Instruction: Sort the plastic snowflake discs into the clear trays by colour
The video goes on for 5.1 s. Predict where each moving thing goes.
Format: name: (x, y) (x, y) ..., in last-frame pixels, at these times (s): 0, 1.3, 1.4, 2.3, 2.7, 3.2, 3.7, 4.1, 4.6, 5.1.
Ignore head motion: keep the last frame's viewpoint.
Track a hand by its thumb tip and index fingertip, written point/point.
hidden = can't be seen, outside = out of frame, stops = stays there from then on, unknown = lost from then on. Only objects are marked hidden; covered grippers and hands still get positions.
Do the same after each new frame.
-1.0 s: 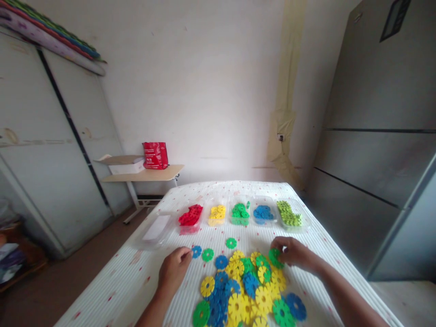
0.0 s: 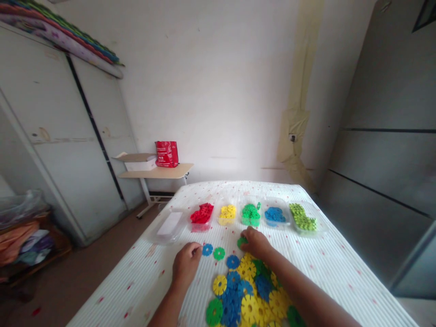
pile of mixed snowflake discs: (251, 292) (251, 292) (251, 292) (253, 289) (261, 283) stops
yellow snowflake disc: hidden hidden hidden hidden hidden (273, 264) (293, 259) (288, 269) (291, 263) hidden
blue snowflake disc: (232, 262) (232, 262) (232, 262) (232, 260) (234, 247) stops
left hand: (198, 248)/(201, 249) (193, 248)/(198, 243) (198, 248)/(200, 240) (237, 325)/(237, 277) (246, 273)/(244, 253) (216, 248)/(218, 250) stops
right hand: (244, 245)/(241, 238) (258, 214)/(256, 207) (263, 225)/(260, 221) (276, 307)/(269, 266) (271, 251)/(268, 250) (275, 266)/(273, 259) (292, 256)/(294, 254) (298, 276)/(285, 268) (291, 260)/(292, 259) (242, 211)/(242, 211)

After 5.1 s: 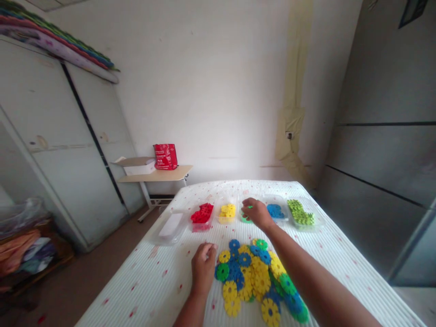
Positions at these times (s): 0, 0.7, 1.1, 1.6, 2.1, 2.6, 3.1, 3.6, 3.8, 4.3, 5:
yellow snowflake disc: (224, 257) (222, 255) (240, 263) (253, 278) (267, 294) (231, 219) hidden hidden hidden hidden hidden
yellow snowflake disc: (262, 282) (262, 282) (262, 282) (264, 281) (269, 293) (232, 219) hidden hidden hidden hidden hidden
left hand: (215, 246)/(217, 248) (222, 258)/(222, 253) (236, 263)/(241, 253) (255, 285)/(263, 271) (257, 294)/(263, 296) (230, 220)/(230, 216) (225, 234)/(229, 233) (214, 252)/(220, 253) stops
right hand: (241, 209)/(240, 208) (291, 245)/(287, 248) (290, 246)/(286, 249) (290, 245)/(286, 249) (290, 246)/(287, 250) (290, 245)/(287, 249) (290, 245)/(287, 250) (290, 246)/(287, 250) (290, 245)/(287, 250) (289, 245)/(285, 248) (264, 242)/(264, 239)

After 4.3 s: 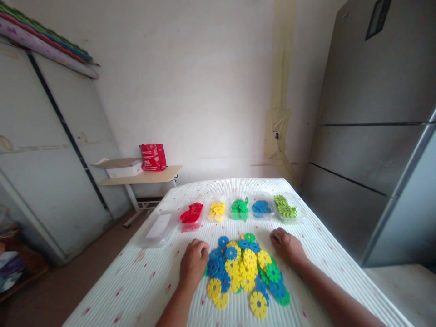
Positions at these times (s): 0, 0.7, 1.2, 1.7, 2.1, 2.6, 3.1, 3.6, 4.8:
green snowflake disc: (249, 237) (252, 235) (270, 246) (274, 267) (274, 269) (274, 269) (276, 270) (254, 214) hidden
green snowflake disc: (272, 272) (272, 272) (272, 272) (271, 274) (269, 275) (269, 274) (273, 274) (253, 217) hidden
left hand: (203, 250)/(209, 251) (203, 251)/(208, 252) (203, 251)/(209, 251) (203, 251)/(209, 251) (203, 251)/(209, 252) (203, 251)/(208, 252) (203, 251)/(209, 252) (203, 251)/(209, 251) (231, 257)/(231, 250)
right hand: (275, 238)/(271, 241) (252, 237)/(252, 234) (270, 250)/(269, 243) (280, 280)/(268, 266) (283, 282)/(265, 266) (284, 283)/(263, 268) (286, 281)/(277, 268) (255, 219)/(257, 215) (270, 241)/(266, 243)

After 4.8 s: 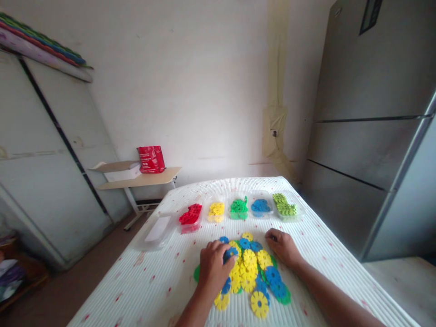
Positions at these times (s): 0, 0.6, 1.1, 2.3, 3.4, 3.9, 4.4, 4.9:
blue snowflake disc: (231, 253) (221, 236) (222, 241) hidden hidden hidden hidden hidden
yellow snowflake disc: (247, 236) (247, 236) (247, 236) (247, 236) (249, 238) (251, 239) (255, 245) (252, 259)
left hand: (231, 257)/(230, 250) (218, 235)/(220, 231) (219, 243)/(220, 239) (227, 230)/(232, 230) (209, 248)/(214, 248) stops
right hand: (270, 239)/(266, 242) (270, 240)/(267, 242) (270, 240)/(266, 242) (270, 240)/(266, 242) (252, 236)/(249, 235) (254, 241)/(250, 238) (254, 247)/(256, 240) (259, 270)/(251, 260)

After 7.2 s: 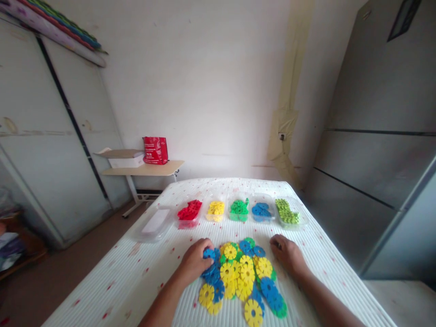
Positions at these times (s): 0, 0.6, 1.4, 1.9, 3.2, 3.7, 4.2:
green snowflake disc: (249, 243) (249, 243) (249, 243) (250, 240) (290, 259) (289, 265) (275, 268)
left hand: (206, 261)/(212, 255) (210, 247)/(212, 242) (233, 225)/(233, 221) (198, 250)/(204, 249) stops
right hand: (274, 245)/(271, 247) (275, 245)/(270, 247) (274, 245)/(270, 247) (256, 245)/(248, 234) (294, 264)/(276, 257) (294, 267)/(276, 260) (283, 274)/(269, 266)

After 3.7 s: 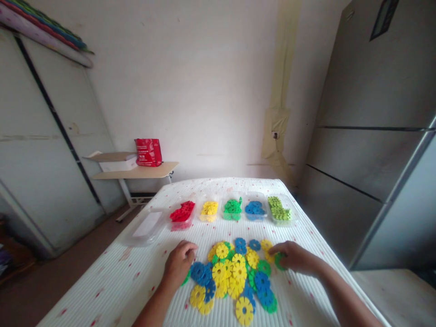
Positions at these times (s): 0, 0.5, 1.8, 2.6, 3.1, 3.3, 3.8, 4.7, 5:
green snowflake disc: (281, 261) (266, 265) hidden hidden hidden hidden hidden hidden hidden
green snowflake disc: hidden hidden hidden (250, 258) (252, 258) (258, 260) (257, 274) (237, 216) hidden
left hand: (192, 250)/(198, 250) (191, 251)/(198, 250) (222, 312)/(228, 259) (216, 288)/(224, 283) (200, 253)/(204, 254) (199, 252)/(203, 254) (199, 252)/(204, 255) (196, 253)/(201, 256) (220, 279)/(225, 251)
right hand: (286, 263)/(268, 256) (275, 270)/(262, 263) (244, 302)/(233, 277) (265, 252)/(259, 253) (256, 256)/(251, 253) (264, 263)/(257, 261) (267, 280)/(254, 275) (237, 219)/(236, 217) (246, 279)/(239, 270)

